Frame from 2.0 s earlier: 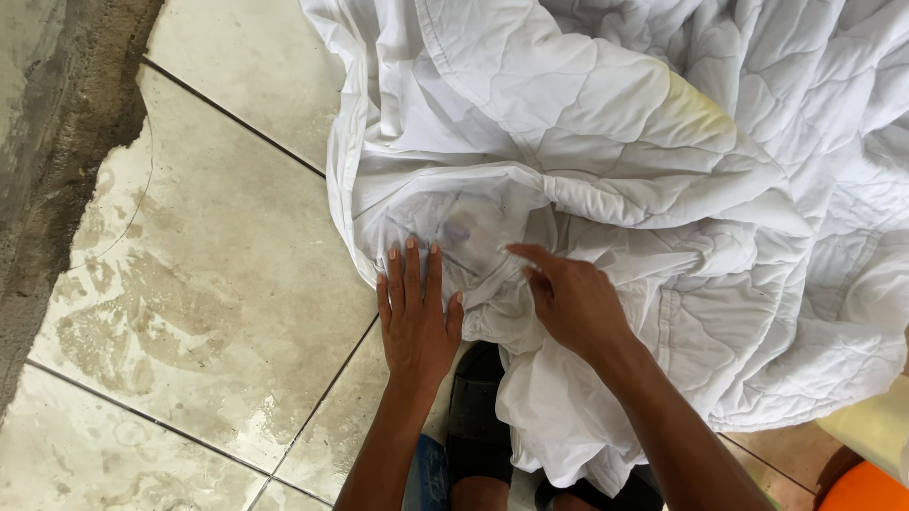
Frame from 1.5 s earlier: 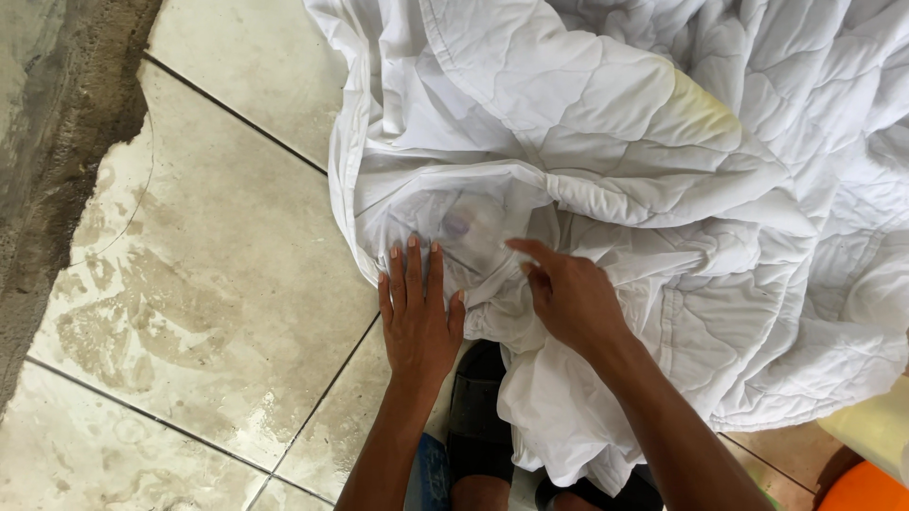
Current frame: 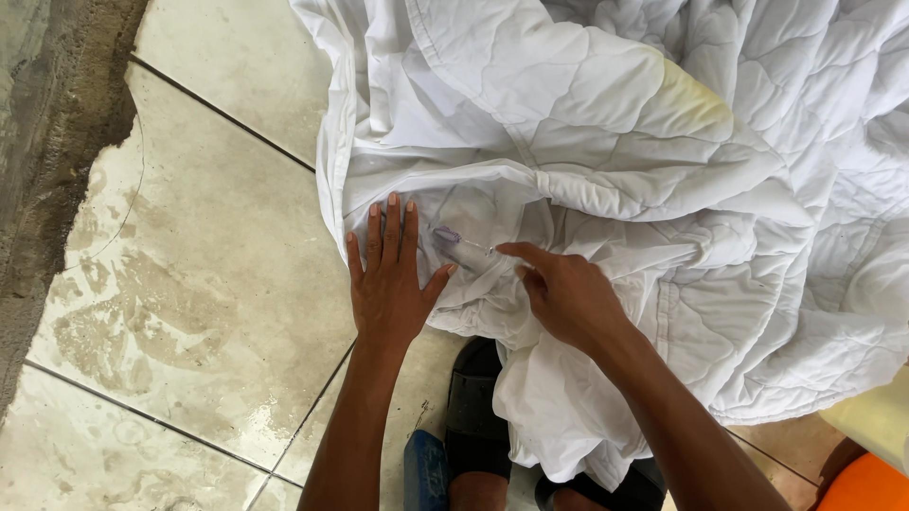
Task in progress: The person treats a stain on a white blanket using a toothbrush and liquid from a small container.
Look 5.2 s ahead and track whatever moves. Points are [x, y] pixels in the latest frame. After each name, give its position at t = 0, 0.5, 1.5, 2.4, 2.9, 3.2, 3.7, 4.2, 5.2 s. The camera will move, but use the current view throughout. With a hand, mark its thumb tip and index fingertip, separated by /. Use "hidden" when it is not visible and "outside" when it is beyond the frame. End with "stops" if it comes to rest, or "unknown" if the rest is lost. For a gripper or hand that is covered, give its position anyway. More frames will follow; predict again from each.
clear purple toothbrush: [486, 248] [542, 214] [533, 231] [520, 256] [531, 227] [574, 187] [555, 221] [494, 261] [470, 265]
left hand: [453, 267]/[411, 207] [411, 249]/[367, 209] [467, 223]/[449, 168] [470, 275]/[421, 206] [460, 278]/[414, 214] [469, 221]/[464, 169] [455, 220]/[457, 167] [459, 264]/[435, 183] [408, 231]/[399, 183]
right hand: [527, 269]/[504, 245] [572, 258]/[554, 231] [568, 262]/[551, 240] [564, 287]/[533, 260] [569, 268]/[544, 237] [603, 229]/[582, 193] [573, 264]/[554, 229] [537, 287]/[510, 261] [519, 291]/[485, 265]

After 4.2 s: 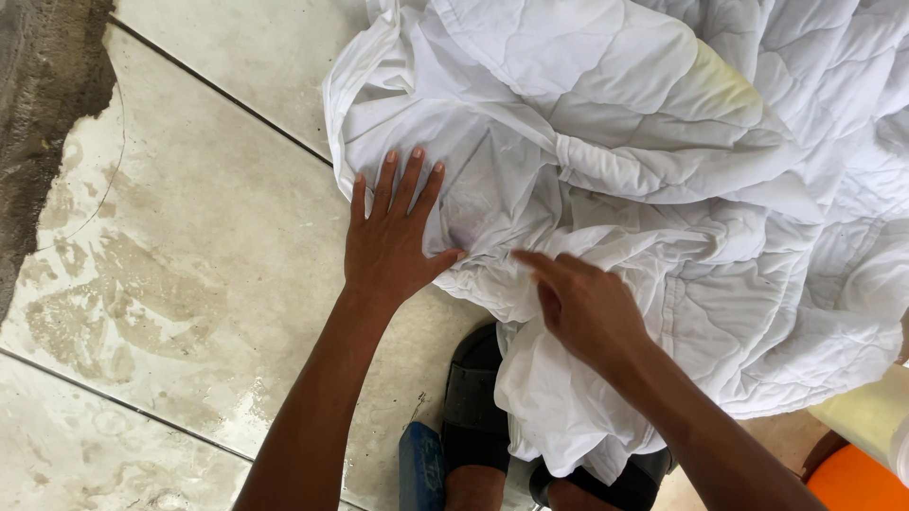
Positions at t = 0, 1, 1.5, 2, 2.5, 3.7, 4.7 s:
clear purple toothbrush: [501, 251] [476, 254] [495, 249] [580, 177] [579, 184] [499, 241] [499, 249]
left hand: [463, 253]/[442, 167] [411, 216]/[403, 166] [416, 202]/[410, 152] [434, 182]/[434, 127] [442, 195]/[441, 136] [448, 241]/[435, 177] [448, 243]/[434, 177]
right hand: [545, 279]/[518, 251] [527, 283]/[492, 255] [541, 279]/[509, 249] [603, 221]/[588, 183] [605, 232]/[590, 193] [543, 268]/[516, 240] [543, 278]/[514, 245]

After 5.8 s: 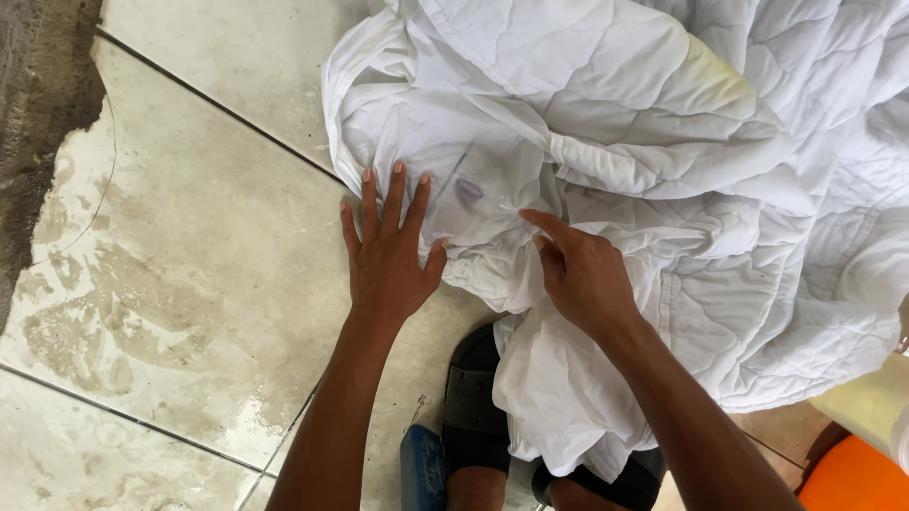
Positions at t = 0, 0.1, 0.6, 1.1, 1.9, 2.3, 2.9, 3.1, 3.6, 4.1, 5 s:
clear purple toothbrush: [508, 212] [492, 233] [479, 240] [487, 241] [501, 249] [526, 220] [503, 254] [538, 214] [517, 226] [516, 229] [537, 207]
left hand: [442, 244]/[426, 178] [441, 246]/[425, 179] [442, 245]/[424, 178] [441, 246]/[424, 178] [441, 245]/[424, 179] [440, 245]/[423, 179] [440, 247]/[423, 180] [437, 251]/[423, 184] [420, 290]/[409, 219] [455, 254]/[456, 203] [514, 259]/[514, 243]
right hand: [538, 253]/[513, 227] [534, 262]/[508, 239] [523, 259]/[501, 237] [536, 260]/[506, 236] [548, 274]/[519, 245] [553, 269]/[531, 239] [546, 276]/[520, 250] [570, 254]/[547, 224] [556, 250]/[537, 224] [563, 255]/[534, 230] [577, 243]/[555, 210]

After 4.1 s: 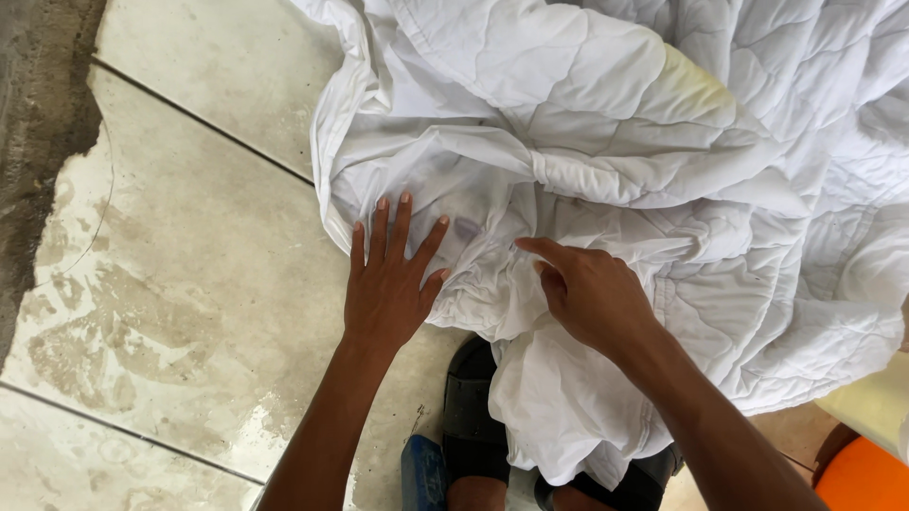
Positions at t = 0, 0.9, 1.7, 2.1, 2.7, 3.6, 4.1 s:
clear purple toothbrush: [504, 241] [524, 219] [510, 242] [506, 211] [493, 227] [489, 193] [477, 195]
left hand: [446, 267]/[445, 217] [505, 270]/[503, 255] [472, 283]/[480, 238] [467, 285]/[449, 239] [464, 282]/[436, 234] [442, 243]/[414, 193] [443, 242]/[413, 193]
right hand: [551, 266]/[522, 242] [564, 253]/[542, 222] [549, 278]/[524, 245] [539, 251]/[513, 223] [539, 248]/[511, 223] [517, 235]/[491, 206] [494, 247]/[477, 212]

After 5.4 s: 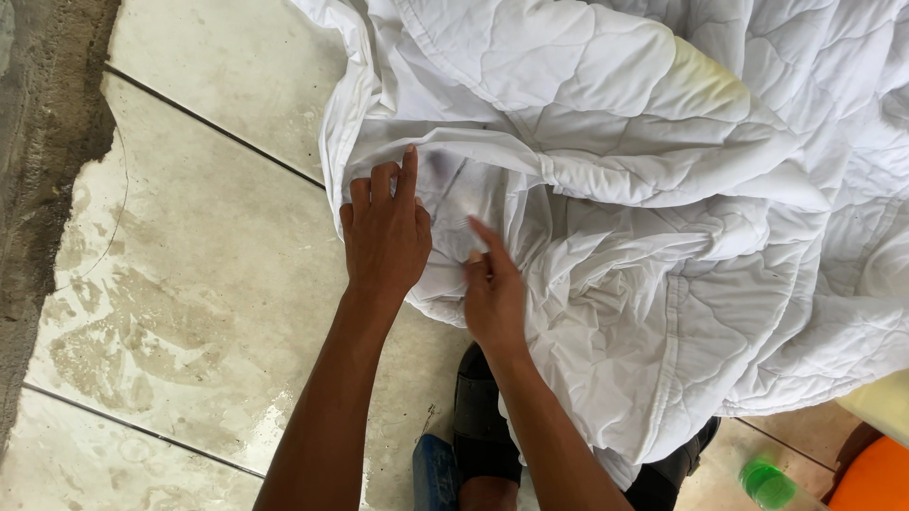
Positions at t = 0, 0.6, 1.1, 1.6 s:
clear purple toothbrush: [463, 210] [482, 210] [508, 209] [493, 203]
left hand: [413, 206]/[410, 155] [423, 178]/[449, 139] stops
right hand: [482, 254]/[479, 216] [482, 259]/[480, 218] [506, 249]/[510, 208] [495, 251]/[495, 211]

